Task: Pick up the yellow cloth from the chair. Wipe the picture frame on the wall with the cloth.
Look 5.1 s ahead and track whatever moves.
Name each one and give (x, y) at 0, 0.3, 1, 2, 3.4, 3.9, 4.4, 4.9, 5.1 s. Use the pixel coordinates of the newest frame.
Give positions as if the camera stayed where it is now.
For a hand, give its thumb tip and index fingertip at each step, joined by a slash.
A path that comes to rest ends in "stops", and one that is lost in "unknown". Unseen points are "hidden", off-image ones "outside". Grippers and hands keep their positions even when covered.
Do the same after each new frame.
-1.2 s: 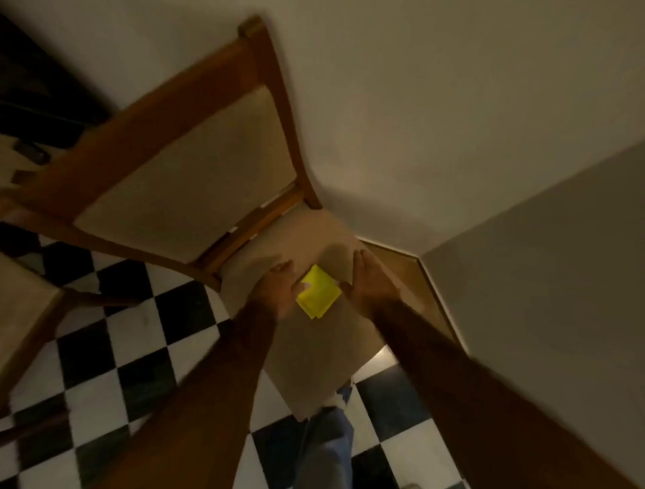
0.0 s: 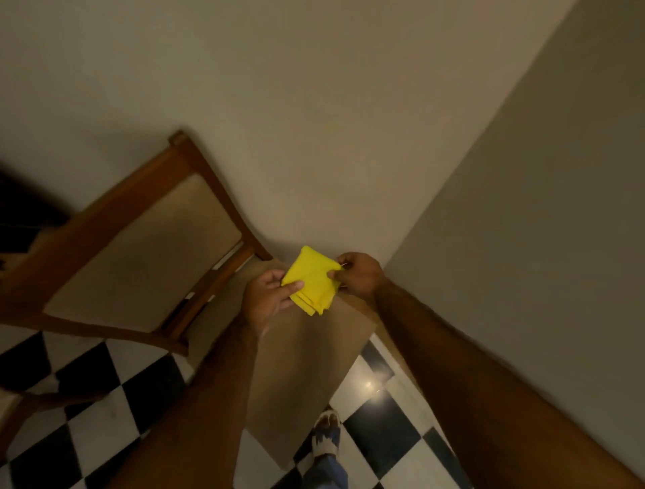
folded yellow cloth: (312, 280) (385, 232) hidden hidden hidden hidden hidden hidden hidden
left hand: (300, 286)/(293, 280) (362, 234)/(358, 220) unknown
right hand: (329, 276)/(332, 269) (410, 228)/(414, 218) unknown

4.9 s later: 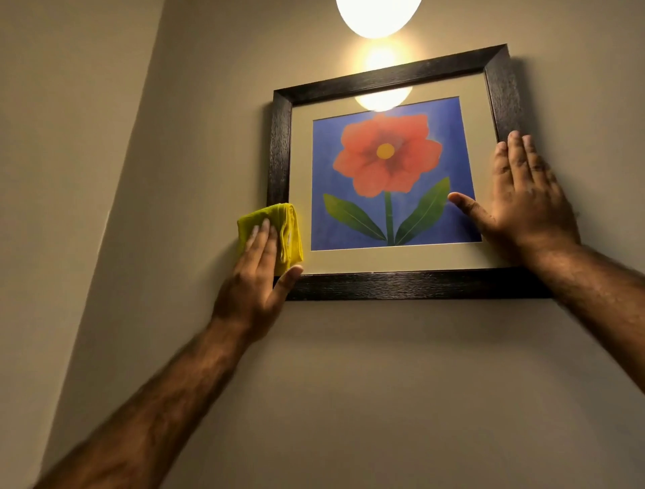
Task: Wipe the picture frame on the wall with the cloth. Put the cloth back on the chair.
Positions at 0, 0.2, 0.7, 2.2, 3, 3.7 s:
folded yellow cloth: (271, 237) (275, 237) (272, 239) outside hidden hidden
left hand: (292, 257)/(273, 225) (262, 232)/(268, 214) (262, 227)/(250, 217) outside unknown
right hand: (456, 195)/(511, 142) (456, 195)/(511, 143) (455, 197)/(510, 145) outside unknown

